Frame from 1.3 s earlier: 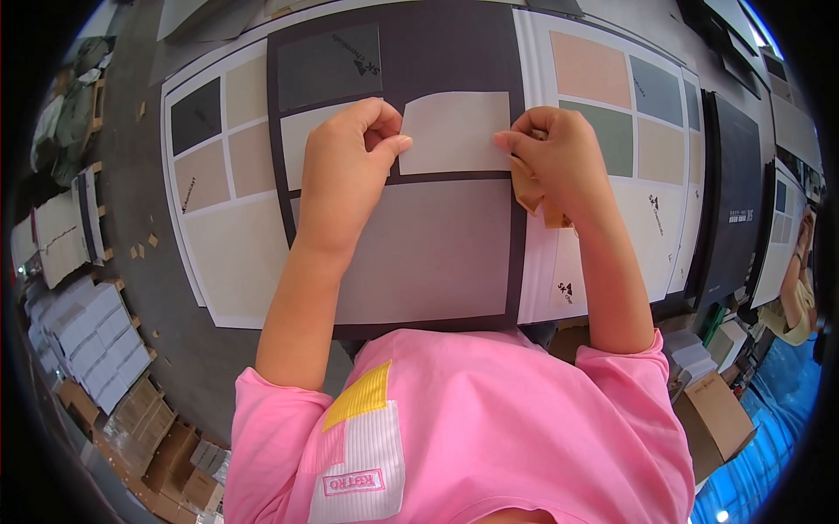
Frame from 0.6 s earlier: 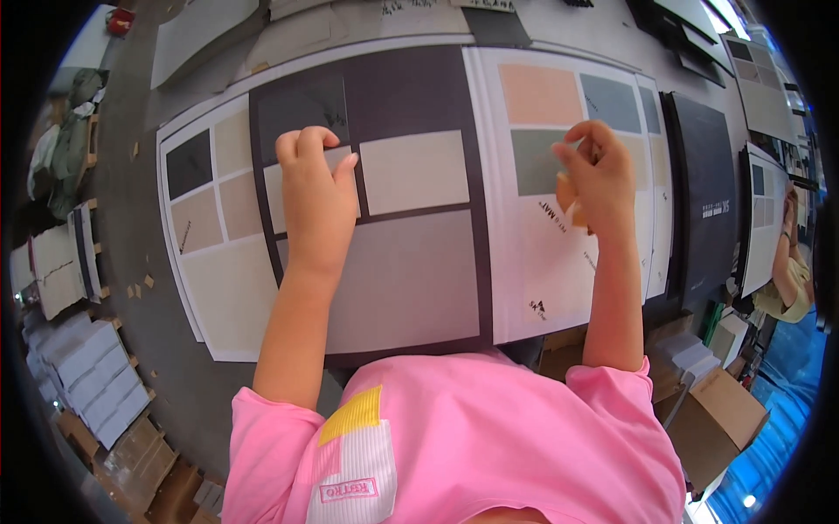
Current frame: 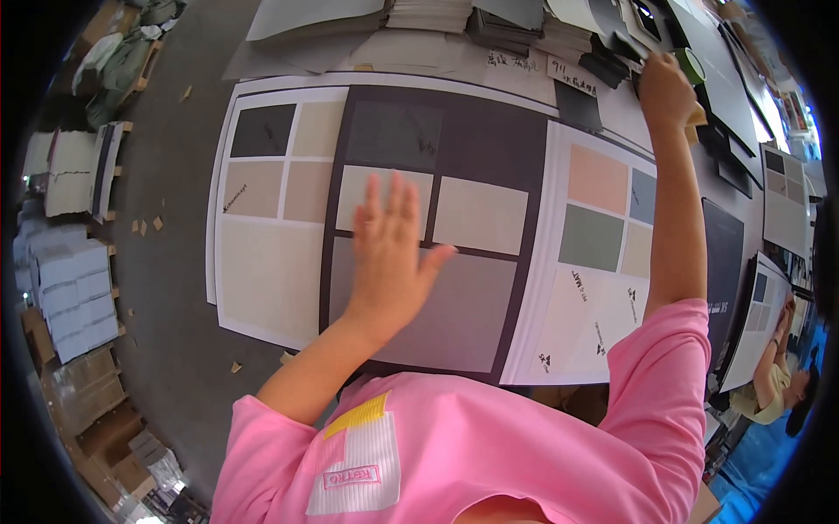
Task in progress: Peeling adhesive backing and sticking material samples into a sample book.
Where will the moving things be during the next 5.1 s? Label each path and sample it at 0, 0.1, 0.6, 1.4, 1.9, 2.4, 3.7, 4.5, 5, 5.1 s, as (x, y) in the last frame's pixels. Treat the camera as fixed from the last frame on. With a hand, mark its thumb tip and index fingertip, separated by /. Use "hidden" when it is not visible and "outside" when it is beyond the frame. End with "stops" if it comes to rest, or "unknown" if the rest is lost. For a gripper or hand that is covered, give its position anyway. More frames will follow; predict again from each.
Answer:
dark grey sample swatch: hidden (660, 51) (456, 260) (490, 311) (476, 293) (484, 297) (503, 156) (489, 151) stops
bunch of brown backing paper: (695, 121) (685, 136) (545, 300) (509, 350) (517, 355) (511, 350) (561, 246) (563, 219) stops
left hand: (450, 249)/(411, 182) (414, 237)/(369, 174) (482, 284)/(468, 212) (504, 350)/(527, 243) (478, 320)/(500, 227) (493, 323)/(508, 231) (463, 151)/(449, 151) (449, 146)/(439, 141) stops
right hand: (653, 62)/(653, 67) (675, 75)/(676, 81) (493, 301)/(517, 269) (500, 284)/(501, 296) (505, 291)/(495, 281) (506, 293)/(501, 298) (544, 176)/(552, 187) (524, 163)/(535, 167) stops

